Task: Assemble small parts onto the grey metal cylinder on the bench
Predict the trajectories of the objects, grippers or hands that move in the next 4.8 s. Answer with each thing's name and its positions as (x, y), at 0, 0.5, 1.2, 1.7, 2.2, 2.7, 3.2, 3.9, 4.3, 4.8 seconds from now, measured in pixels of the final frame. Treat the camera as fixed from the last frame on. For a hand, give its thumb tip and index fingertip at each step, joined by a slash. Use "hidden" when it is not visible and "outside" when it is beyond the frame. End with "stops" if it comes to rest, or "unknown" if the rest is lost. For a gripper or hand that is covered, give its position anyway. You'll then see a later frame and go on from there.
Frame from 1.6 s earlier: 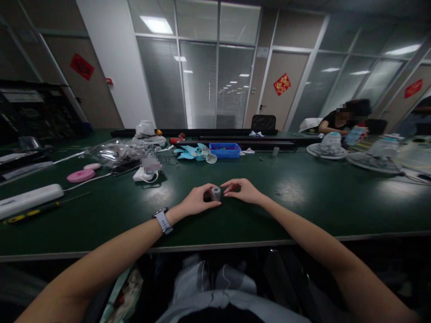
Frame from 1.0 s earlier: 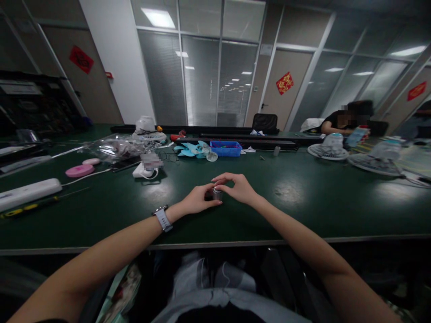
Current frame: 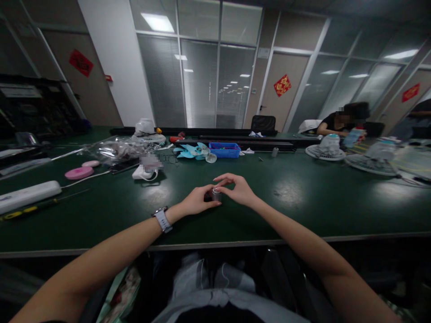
right hand: (218, 189)/(215, 180) (227, 187)/(225, 176) (225, 189)/(223, 181) (218, 190)/(216, 185) (216, 190)/(217, 183) (215, 190)/(218, 184) (224, 189)/(226, 179) (225, 195)/(222, 180) (218, 188)/(215, 176) (216, 188)/(215, 179)

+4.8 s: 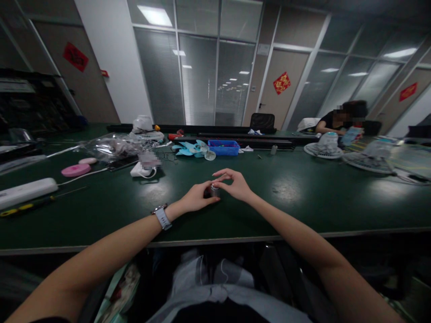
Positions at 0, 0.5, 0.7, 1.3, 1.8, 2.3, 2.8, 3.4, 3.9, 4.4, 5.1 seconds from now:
right hand: (215, 185)/(214, 176) (212, 186)/(213, 176) (214, 186)/(211, 176) (215, 185)/(214, 178) (217, 185)/(213, 182) (216, 181)/(215, 175) (226, 195)/(222, 189) (224, 182)/(223, 172) (218, 184)/(214, 176) stops

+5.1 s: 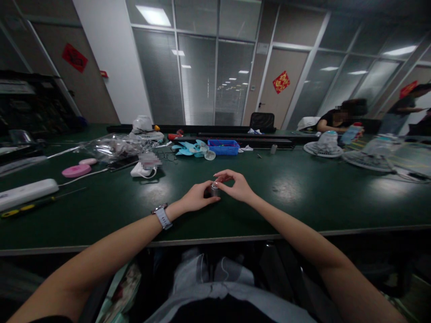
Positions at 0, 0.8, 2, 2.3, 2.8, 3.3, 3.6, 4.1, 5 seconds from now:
right hand: (216, 184)/(214, 176) (217, 184)/(214, 178) (214, 180)/(216, 178) (223, 189)/(221, 181) (225, 197)/(218, 183) (219, 179)/(218, 169) (217, 183)/(214, 175) stops

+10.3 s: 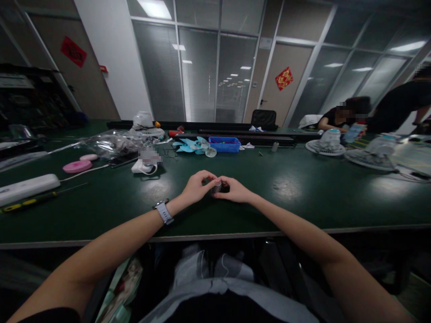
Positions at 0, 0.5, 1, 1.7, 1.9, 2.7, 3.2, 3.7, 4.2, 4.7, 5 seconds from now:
left hand: (218, 180)/(217, 181) (213, 180)/(212, 180) (212, 188)/(213, 189) (212, 180)/(214, 179) (218, 181)/(219, 178) (221, 183)/(222, 181) (222, 184)/(226, 175) (221, 180)/(221, 174) (211, 188)/(212, 181) (216, 177)/(212, 171) (220, 182)/(217, 174)

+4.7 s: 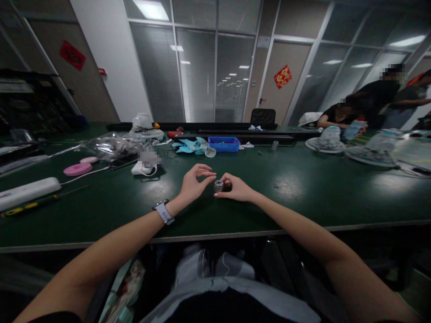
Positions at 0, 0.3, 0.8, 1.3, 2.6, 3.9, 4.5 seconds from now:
left hand: (215, 177)/(212, 171) (219, 181)/(216, 174) (220, 182)/(218, 176) (221, 183)/(218, 175) (218, 178)/(215, 176) (221, 183)/(216, 174) (222, 184)/(219, 176)

